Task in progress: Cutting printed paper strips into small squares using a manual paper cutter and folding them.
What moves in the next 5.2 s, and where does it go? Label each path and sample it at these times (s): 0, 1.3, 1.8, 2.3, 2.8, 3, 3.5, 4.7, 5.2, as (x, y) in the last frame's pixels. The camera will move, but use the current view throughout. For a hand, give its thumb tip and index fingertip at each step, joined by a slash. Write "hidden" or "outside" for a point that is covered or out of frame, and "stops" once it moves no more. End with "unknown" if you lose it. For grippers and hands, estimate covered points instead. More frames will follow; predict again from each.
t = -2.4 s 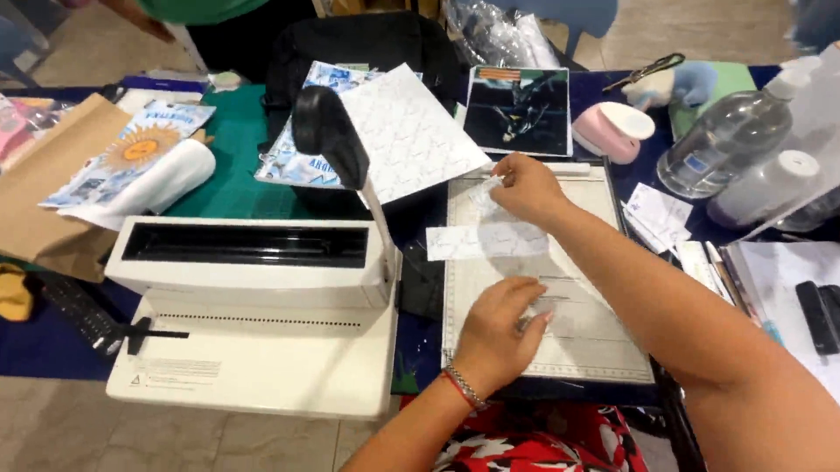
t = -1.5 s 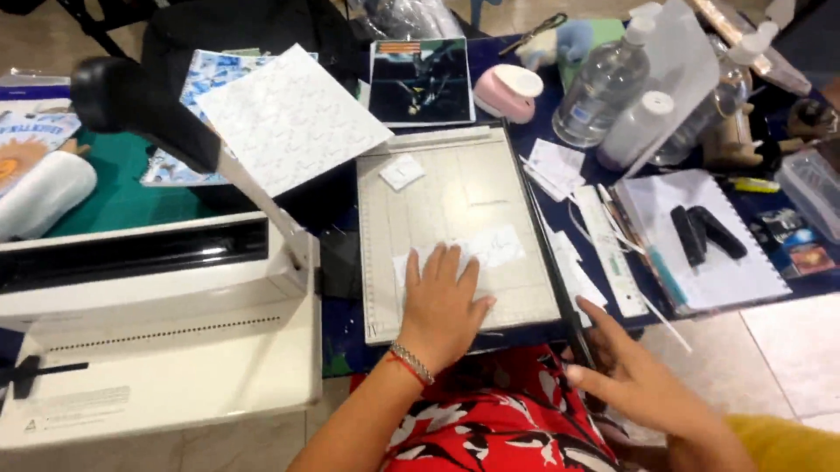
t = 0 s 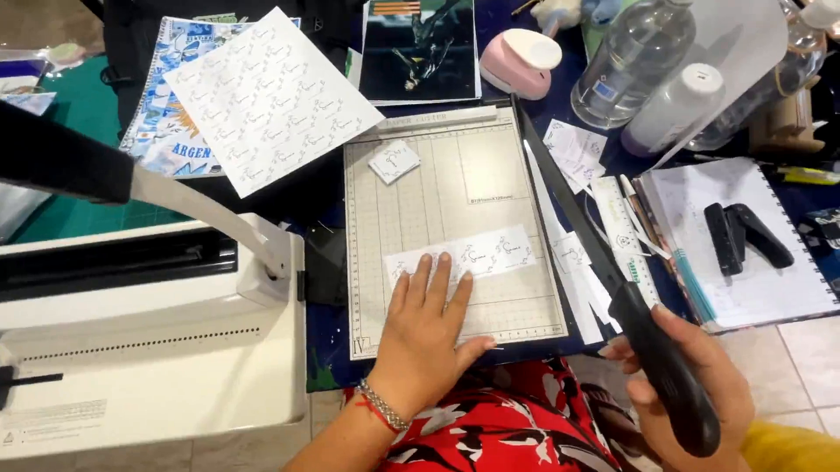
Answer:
black paper cutter blade arm: (617, 288) (600, 268) (597, 273) (591, 271) (577, 279) (575, 282) (574, 282) (572, 281) (567, 279)
printed paper strip: (459, 258) (483, 261) (503, 258) (531, 239) stops
left hand: (494, 340)/(468, 275) (529, 320)/(499, 294) (513, 291)/(498, 226) (535, 279)/(526, 211) (536, 277)/(525, 210) (537, 276)/(525, 209) (538, 277)/(526, 209) (539, 280)/(527, 210) (543, 282)/(527, 209)
right hand: (627, 383)/(659, 309) (613, 369)/(654, 324) (609, 380)/(637, 327) (612, 373)/(646, 331) (602, 376)/(624, 337) (597, 379)/(617, 343) (597, 382)/(619, 346) (597, 379)/(618, 345) (587, 380)/(608, 352)

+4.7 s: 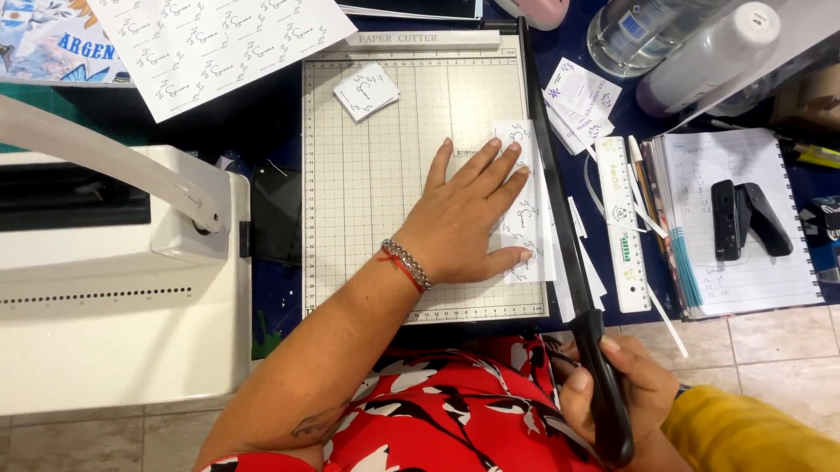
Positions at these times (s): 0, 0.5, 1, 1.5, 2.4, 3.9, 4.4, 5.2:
black paper cutter blade arm: (575, 269) (566, 263) (551, 268) (578, 279) (668, 244) (726, 273) (717, 278) (713, 279)
printed paper strip: (524, 201) (523, 201) (523, 204) (526, 210) (480, 199) (458, 180) (476, 197) (476, 193)
left hand: (529, 255)/(525, 171) (533, 258)/(525, 170) (531, 262)/(526, 171) (532, 261)/(525, 181) (557, 213)/(555, 173) (474, 235)/(482, 184) (506, 253)/(490, 196) (494, 254)/(495, 198)
right hand: (579, 370)/(607, 337) (566, 368)/(594, 341) (547, 361)/(563, 344) (578, 361)/(607, 343) (699, 295)/(716, 268) (678, 319)/(749, 290) (661, 330)/(731, 311) (657, 333)/(722, 311)

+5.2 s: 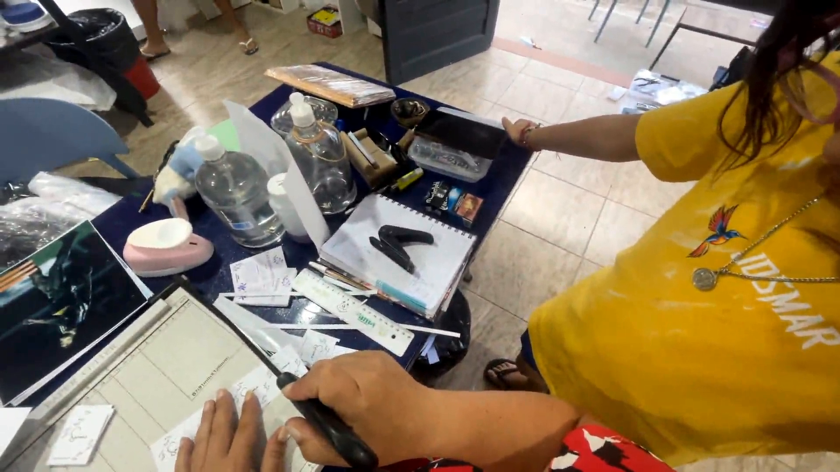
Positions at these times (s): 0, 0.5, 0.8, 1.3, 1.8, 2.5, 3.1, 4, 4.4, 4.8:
black paper cutter blade arm: (278, 375) (278, 376) (279, 376) (280, 376) (281, 376) (280, 374) (328, 372) (317, 374) (318, 386) (323, 390)
printed paper strip: (230, 410) (229, 411) (229, 411) (229, 411) (228, 411) (227, 410) (249, 394) (227, 416) (235, 411) (228, 414)
left hand: (288, 428)/(252, 396) (288, 428)/(251, 397) (287, 431)/(251, 397) (287, 429)/(252, 397) (287, 430)/(251, 397) (286, 430)/(250, 397) (296, 417)/(261, 382) (300, 436)/(251, 395) (312, 422)/(261, 385) (306, 420)/(260, 383)
right hand: (292, 424)/(294, 385) (291, 425)/(295, 387) (291, 426)/(296, 388) (292, 426)/(296, 388) (293, 426)/(296, 388) (290, 423)/(296, 386) (365, 431)/(364, 362) (381, 453)/(385, 382) (381, 440)/(383, 414) (388, 447)/(387, 429)

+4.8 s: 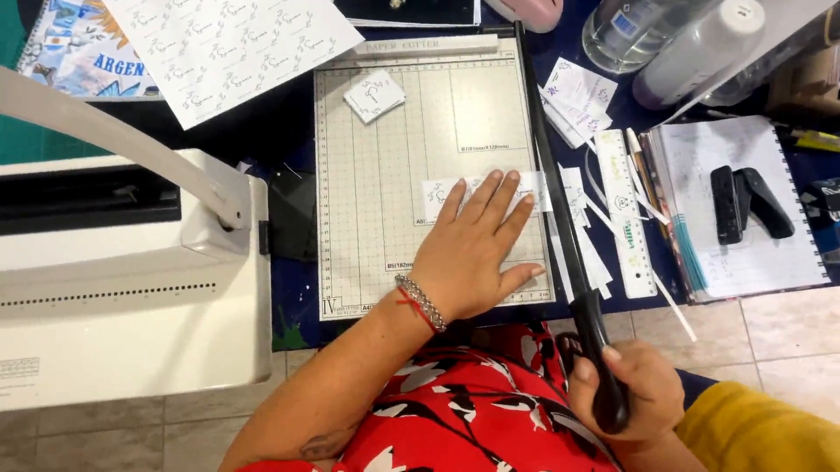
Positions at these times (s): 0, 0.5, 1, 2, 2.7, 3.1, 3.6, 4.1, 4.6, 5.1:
black paper cutter blade arm: (575, 262) (571, 261) (568, 262) (569, 264) (568, 265) (569, 265) (564, 266) (596, 255) (619, 248) (600, 254)
left hand: (542, 269)/(531, 198) (543, 270)/(530, 199) (544, 271)/(529, 199) (543, 272)/(529, 199) (543, 272)/(535, 205) (542, 271)/(533, 205) (540, 271)/(535, 207) (570, 277)/(571, 219) (482, 180)/(464, 124) (519, 261)/(505, 200)
right hand: (587, 364)/(607, 354) (577, 363)/(601, 355) (576, 362)/(597, 353) (575, 364)/(599, 354) (574, 362)/(598, 353) (574, 363)/(599, 354) (569, 362)/(595, 356) (615, 353)/(639, 338) (647, 334)/(692, 321) (625, 344)/(632, 322)

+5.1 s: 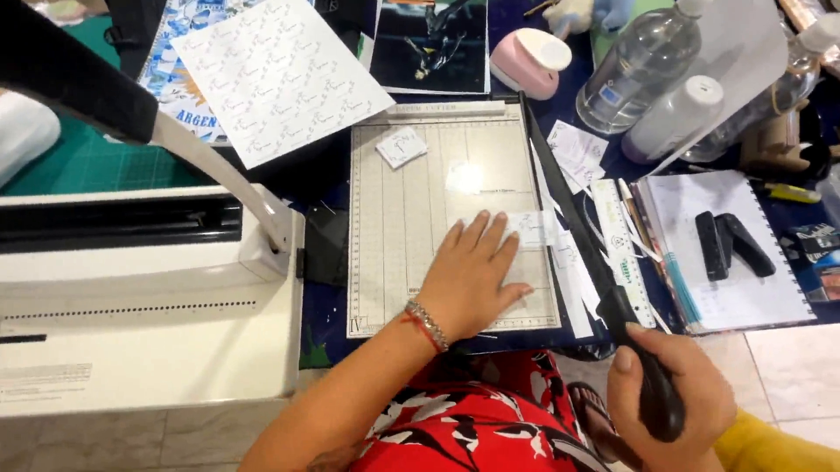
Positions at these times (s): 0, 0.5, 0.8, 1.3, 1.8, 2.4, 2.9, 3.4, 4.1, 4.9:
black paper cutter blade arm: (601, 275) (579, 280) (576, 282) (574, 283) (573, 284) (584, 286) (593, 283) (580, 284) stops
left hand: (530, 286)/(517, 234) (555, 280)/(545, 229) (555, 279)/(546, 227) (556, 281)/(545, 228) (556, 281)/(545, 230) (550, 281)/(539, 231) (529, 279)/(516, 235) (561, 291)/(535, 233) (562, 291)/(536, 231) (562, 293)/(541, 235)
right hand: (627, 353)/(632, 335) (594, 372)/(605, 354) (589, 375)/(604, 359) (587, 376)/(600, 360) (585, 376)/(601, 360) (598, 372)/(612, 354) (610, 365)/(627, 343) (597, 372)/(613, 355) (591, 375)/(611, 361) (587, 376)/(603, 362)

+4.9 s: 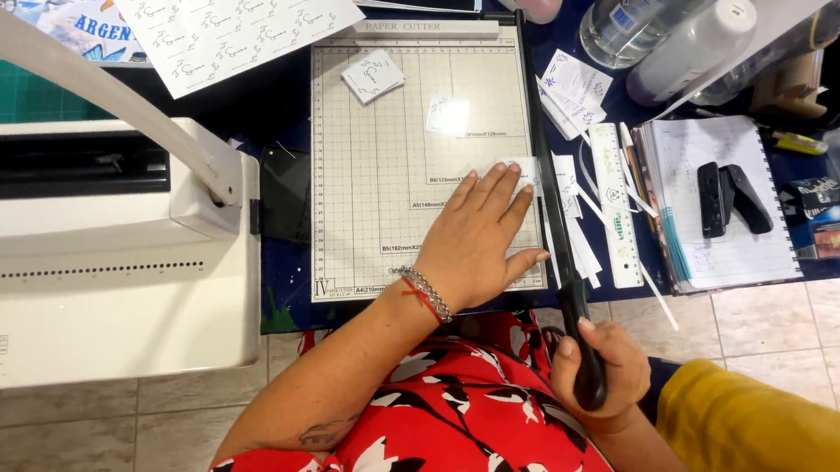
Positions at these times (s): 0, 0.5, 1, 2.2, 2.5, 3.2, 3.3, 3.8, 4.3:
black paper cutter blade arm: (562, 245) (564, 244) (563, 247) (563, 243) (561, 245) (565, 243) (569, 240) (584, 241) (590, 241)
printed paper strip: (511, 177) (512, 177) (511, 176) (511, 178) (509, 178) (501, 188) (508, 190) (510, 191) (494, 238)
left hand: (548, 254)/(529, 189) (548, 253)/(528, 188) (547, 253)/(527, 186) (545, 254)/(527, 186) (545, 254)/(527, 186) (539, 251)/(523, 196) (532, 248)/(519, 209) (559, 269)/(539, 200) (489, 258)/(517, 245)
right hand: (568, 342)/(585, 328) (571, 341)/(593, 327) (572, 342)/(594, 329) (574, 342)/(596, 329) (573, 341)/(595, 329) (569, 340)/(590, 326) (576, 339)/(597, 322) (595, 332)/(611, 313) (596, 333)/(618, 314)

